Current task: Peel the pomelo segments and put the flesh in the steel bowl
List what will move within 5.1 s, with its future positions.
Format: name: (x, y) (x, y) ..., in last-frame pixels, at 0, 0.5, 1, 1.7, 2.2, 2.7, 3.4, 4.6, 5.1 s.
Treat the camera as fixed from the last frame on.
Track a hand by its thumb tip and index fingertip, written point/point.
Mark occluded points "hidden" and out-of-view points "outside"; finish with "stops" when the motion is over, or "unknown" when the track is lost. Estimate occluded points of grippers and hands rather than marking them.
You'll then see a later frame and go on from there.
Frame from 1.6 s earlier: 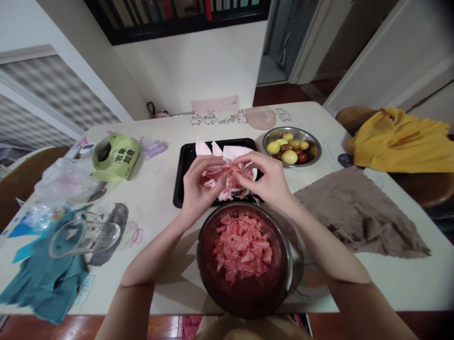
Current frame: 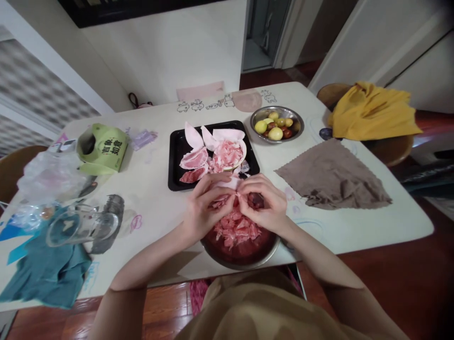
pink pomelo segment: (228, 186) (229, 184) (232, 185) (235, 190) (235, 191) (234, 188) (223, 177) (220, 175) (218, 177)
left hand: (232, 196)/(237, 195) (230, 193)/(232, 191) (237, 201)/(239, 189) (235, 200)/(237, 199) (237, 198)/(236, 198) (234, 195)/(235, 196) (221, 180)/(219, 180) (226, 187)/(224, 169) (227, 188)/(225, 170)
right hand: (240, 197)/(238, 196) (240, 201)/(243, 194) (242, 195)/(241, 189) (244, 202)/(245, 200) (249, 199)/(251, 198) (248, 193)/(252, 193) (241, 201)/(239, 197) (241, 163)/(239, 162) (232, 176)/(230, 171)

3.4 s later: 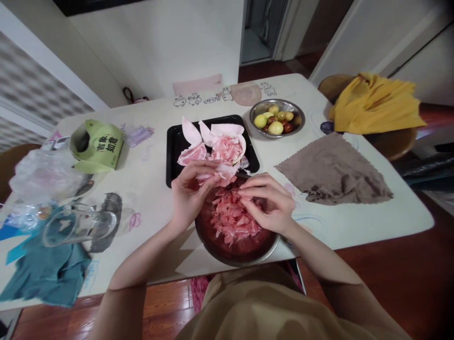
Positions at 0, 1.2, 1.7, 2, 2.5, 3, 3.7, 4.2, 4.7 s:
left hand: (220, 177)/(218, 177) (225, 184)/(223, 165) (226, 185)/(223, 166) (225, 185)/(225, 173) (216, 179)/(219, 173) (215, 178)/(217, 171) (218, 181)/(221, 175) stops
right hand: (241, 198)/(239, 194) (240, 159)/(238, 158) (231, 172)/(228, 167) (231, 176)/(229, 172) (229, 179)/(226, 172) (233, 177)/(225, 175) (233, 178)/(227, 177) (234, 175)/(229, 175) (234, 174)/(228, 173)

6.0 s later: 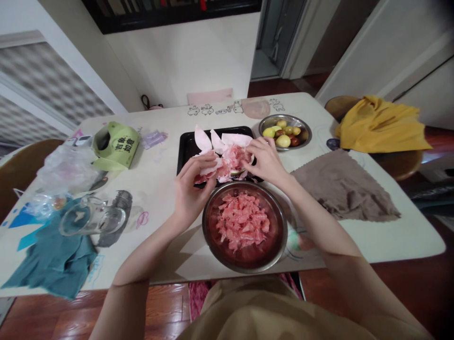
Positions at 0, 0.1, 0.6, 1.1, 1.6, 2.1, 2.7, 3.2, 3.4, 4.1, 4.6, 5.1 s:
pink pomelo segment: (211, 168) (211, 168) (212, 168) (212, 169) (212, 169) (213, 169) (213, 172) (211, 171) (214, 174) (239, 194) (238, 195) (238, 190)
left hand: (216, 174)/(220, 167) (216, 174)/(220, 167) (217, 174)/(221, 168) (217, 173)/(220, 168) (218, 173)/(220, 168) (218, 174)/(221, 169) (219, 177)/(222, 171) (218, 177)/(220, 171) (220, 178)/(222, 174) (239, 201)/(241, 202) (236, 200)/(236, 201) (231, 189)/(229, 187)
right hand: (245, 160)/(245, 162) (247, 163)/(246, 164) (250, 165)/(249, 165) (247, 159)/(244, 162) (253, 167)/(248, 167) (249, 160)/(248, 163) (252, 169)/(246, 174) (256, 172)/(254, 170) (253, 182)/(251, 178) (248, 203)/(251, 194) (251, 204)/(249, 202) (261, 210)/(259, 208)

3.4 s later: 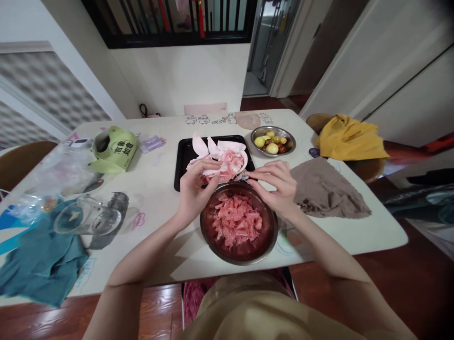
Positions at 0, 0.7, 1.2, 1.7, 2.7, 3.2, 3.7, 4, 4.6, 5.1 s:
pink pomelo segment: (214, 171) (236, 188) (235, 190) (234, 186) (244, 194) (244, 193) (242, 196) (244, 197) (245, 202) (244, 203)
left hand: (219, 175)/(221, 171) (236, 195)/(238, 195) (233, 195)/(233, 195) (228, 185)/(226, 183) (240, 203)/(243, 193) (238, 199)/(237, 200) (240, 206)/(247, 180) (238, 205)/(242, 200) (231, 214)/(236, 216) (231, 212)/(233, 218)
right hand: (247, 179)/(246, 175) (244, 197)/(246, 187) (246, 198)/(244, 195) (255, 204)/(253, 201) (248, 201)/(248, 189) (247, 201)/(246, 191) (248, 203)/(245, 196) (246, 209)/(246, 201) (249, 217)/(247, 209) (247, 217)/(247, 208)

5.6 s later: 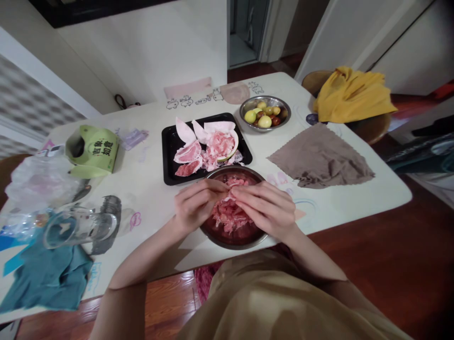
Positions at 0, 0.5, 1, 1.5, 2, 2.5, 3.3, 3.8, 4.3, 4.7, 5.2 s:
pink pomelo segment: (231, 192) (230, 191) (231, 188) (228, 182) (226, 183) (224, 181) (224, 178) (225, 180) stops
left hand: (221, 194)/(225, 203) (219, 191)/(223, 202) (218, 188)/(221, 198) (217, 182)/(219, 193) (216, 180)/(216, 190) (216, 188)/(221, 195) (213, 186)/(210, 199) unknown
right hand: (240, 202)/(232, 193) (240, 196)/(237, 193) (236, 194)/(230, 186) (235, 182)/(229, 182) (235, 186)/(228, 183) (234, 188)/(228, 180) (244, 191)/(241, 186) (241, 190)/(234, 186) (243, 188)/(238, 186) (236, 193)/(231, 196) (239, 197)/(232, 203)

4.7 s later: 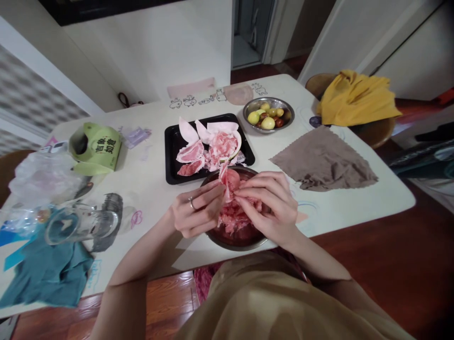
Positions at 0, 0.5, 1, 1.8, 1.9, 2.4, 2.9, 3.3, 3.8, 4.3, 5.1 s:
pink pomelo segment: (229, 182) (231, 182) (211, 167) (209, 165) (211, 167) (234, 163) (225, 173) (225, 179) (227, 177) (226, 181) (221, 188)
left hand: (222, 207)/(221, 217) (225, 213)/(221, 219) (206, 186)/(207, 196) (199, 183)/(203, 188) (202, 185)/(208, 193) (218, 189)/(230, 190) (218, 179)/(216, 174) (219, 180)/(218, 179) (225, 180)/(223, 180) (224, 182)/(229, 174) (221, 182)/(229, 180)
right hand: (240, 194)/(236, 196) (243, 198)/(236, 203) (240, 153)/(240, 155) (240, 155)/(234, 157) (236, 158)/(232, 165) (232, 168)/(236, 171) (225, 183)/(226, 175) (223, 185)/(224, 182) (225, 185)/(225, 166) (228, 188)/(224, 174) (232, 195)/(224, 185)

